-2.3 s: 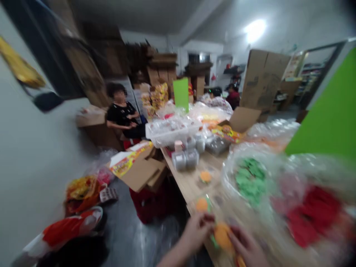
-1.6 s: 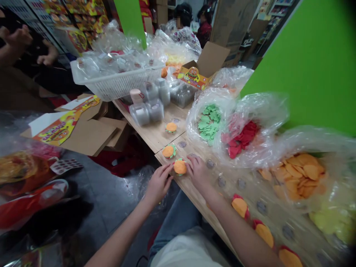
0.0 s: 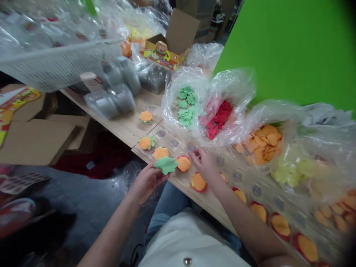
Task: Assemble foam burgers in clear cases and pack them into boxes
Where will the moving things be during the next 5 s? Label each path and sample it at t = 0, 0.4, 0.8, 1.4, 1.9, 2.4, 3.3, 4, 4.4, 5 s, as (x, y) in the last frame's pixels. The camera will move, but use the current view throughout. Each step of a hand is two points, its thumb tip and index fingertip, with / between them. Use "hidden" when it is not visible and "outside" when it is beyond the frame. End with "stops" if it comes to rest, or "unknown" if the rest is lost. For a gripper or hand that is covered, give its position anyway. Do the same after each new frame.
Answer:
orange foam bun slice: (183, 163) (181, 165) (197, 161) (193, 162) (199, 163) (203, 162) (186, 164) stops
green foam lettuce piece: (166, 165) (157, 177) (177, 163) (178, 154) (185, 162) (190, 165) (190, 165) (190, 165) (190, 165) hidden
left hand: (163, 170)/(165, 162) (153, 173)/(157, 172) (175, 164)/(174, 161) (174, 156)/(172, 151) (183, 174)/(188, 168) (184, 179)/(185, 164) (185, 175)/(185, 158) (178, 183)/(181, 168) (174, 187)/(176, 173) (189, 134)/(200, 140)
right hand: (187, 159)/(188, 159) (186, 164)/(188, 163) (202, 157)/(202, 156) (199, 158)/(198, 157) (204, 159)/(203, 158) (208, 158)/(206, 157) (192, 169)/(192, 163) (198, 170)/(191, 159) unknown

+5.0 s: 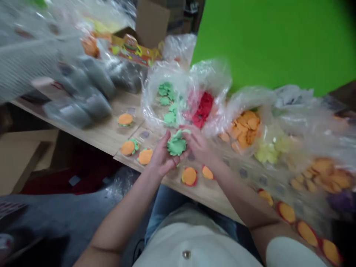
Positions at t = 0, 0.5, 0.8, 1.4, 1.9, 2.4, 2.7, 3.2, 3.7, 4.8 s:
orange foam bun slice: (189, 176) (193, 182) (173, 189) (178, 204) (189, 188) (190, 178) stops
orange foam bun slice: (207, 172) (207, 172) (207, 172) (207, 172) (207, 172) (207, 172) (207, 172) (207, 172) (210, 174) (233, 177)
green foam lettuce piece: (178, 138) (224, 181) (198, 187) (196, 183) (196, 183) hidden hidden hidden hidden hidden
green foam lettuce piece: (176, 147) (167, 172) (162, 188) (171, 186) (178, 185) (176, 191) (175, 190) (173, 188) (204, 173) (213, 168)
left hand: (170, 135)/(183, 139) (195, 185)/(195, 179) (178, 188)/(174, 175) (179, 209)/(191, 186) (191, 188)/(190, 184) (183, 186)/(185, 174) (182, 192)/(185, 175) (184, 191)/(181, 173) (207, 179)/(206, 174) (219, 202)/(219, 183)
right hand: (187, 137)/(181, 134) (222, 176)/(219, 171) (196, 179)/(194, 172) (207, 195)/(200, 180) (202, 182)/(195, 170) (202, 196)/(194, 183) (206, 182)/(198, 169) (216, 176)/(212, 164) (211, 178)/(213, 171) (238, 177)/(234, 171)

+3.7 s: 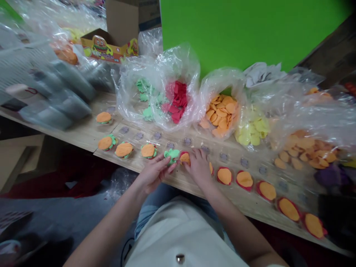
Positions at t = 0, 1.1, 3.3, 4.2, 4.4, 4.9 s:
orange foam bun slice: (185, 158) (205, 157) (189, 155) stops
orange foam bun slice: (205, 168) (205, 168) (205, 168) (225, 182) (225, 180) (223, 174)
green foam lettuce piece: (172, 155) (187, 151) stops
green foam lettuce piece: hidden hidden hidden (216, 167) (205, 170) (211, 166)
bunch of green foam lettuce: hidden hidden (131, 96) (189, 176) (184, 178) (198, 186)
left hand: (172, 159)/(174, 156) (192, 181)/(192, 164) (130, 95)/(135, 95) (200, 179)/(196, 171) (193, 180)/(190, 171) (193, 189)/(203, 165)
right hand: (186, 161)/(188, 154) (209, 156)/(207, 152) (208, 167)/(209, 160) (221, 167)/(218, 172) (210, 167)/(211, 174) (226, 171)/(222, 162)

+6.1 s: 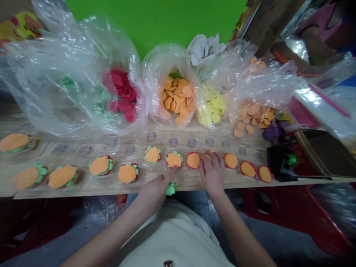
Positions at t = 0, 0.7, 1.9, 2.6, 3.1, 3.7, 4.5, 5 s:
orange foam bun slice: (212, 157) (212, 157) (212, 157) (212, 157) (210, 157) (208, 158) (232, 160) (222, 158)
bunch of green foam lettuce: (170, 189) (178, 153) (180, 172) (185, 182) (189, 187) (185, 158) (199, 165) (207, 169)
left hand: (158, 193)/(172, 170) (186, 156)/(180, 147) (184, 174)/(182, 170) (182, 185)/(190, 178) (183, 188)/(191, 181) (193, 164)/(189, 161) (216, 158)/(217, 154) (200, 164)/(209, 164)
right hand: (200, 162)/(200, 154) (200, 162)/(201, 161) (194, 155)/(196, 150) (198, 158)/(198, 154) (202, 163)/(202, 154) (212, 158)/(215, 151) (243, 161)/(242, 156) (234, 157)/(231, 151)

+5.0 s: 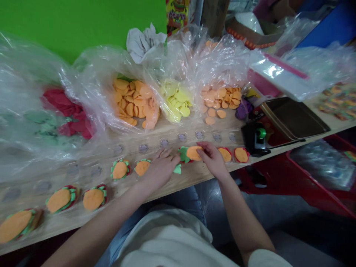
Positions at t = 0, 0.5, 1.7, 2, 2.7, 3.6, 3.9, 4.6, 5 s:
orange foam bun slice: (195, 153) (185, 154) stops
orange foam bun slice: (204, 151) (204, 151) (204, 151) (204, 151) (204, 151) (204, 151) (203, 151) (226, 154) (219, 152)
bunch of green foam lettuce: (177, 169) (172, 161) (171, 167) (152, 176) hidden hidden hidden hidden hidden
green foam lettuce piece: hidden hidden hidden (153, 176) (188, 181) (189, 156) (186, 147) (205, 148) (205, 151)
left hand: (168, 167)/(179, 164) (166, 161)/(176, 150) (163, 168)/(174, 155) (150, 166)/(158, 168) (163, 169)/(159, 156) (188, 152)/(188, 149) (189, 144)/(187, 139) (204, 155)/(206, 141) (199, 153)/(205, 144)
right hand: (199, 150)/(198, 144) (188, 151)/(187, 147) (189, 164)/(188, 153) (186, 173)/(183, 162) (187, 176)/(186, 177) (207, 150)/(210, 142) (207, 150)/(207, 147) (231, 152)/(231, 150) (226, 149)/(224, 146)

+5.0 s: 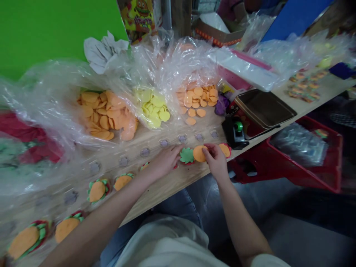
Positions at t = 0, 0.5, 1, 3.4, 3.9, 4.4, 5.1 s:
orange foam bun slice: (200, 154) (195, 178) (198, 180) (189, 158) stops
bunch of green foam lettuce: hidden hidden hidden hidden hidden outside (116, 200)
left hand: (181, 158)/(186, 148) (177, 160)/(188, 150) (180, 172)/(185, 161) unknown
right hand: (205, 150)/(205, 146) (196, 170)/(191, 170) (198, 173)/(196, 154) (159, 174)/(152, 168) (151, 178)/(143, 174) (134, 191)/(127, 188) (151, 173)/(151, 171)

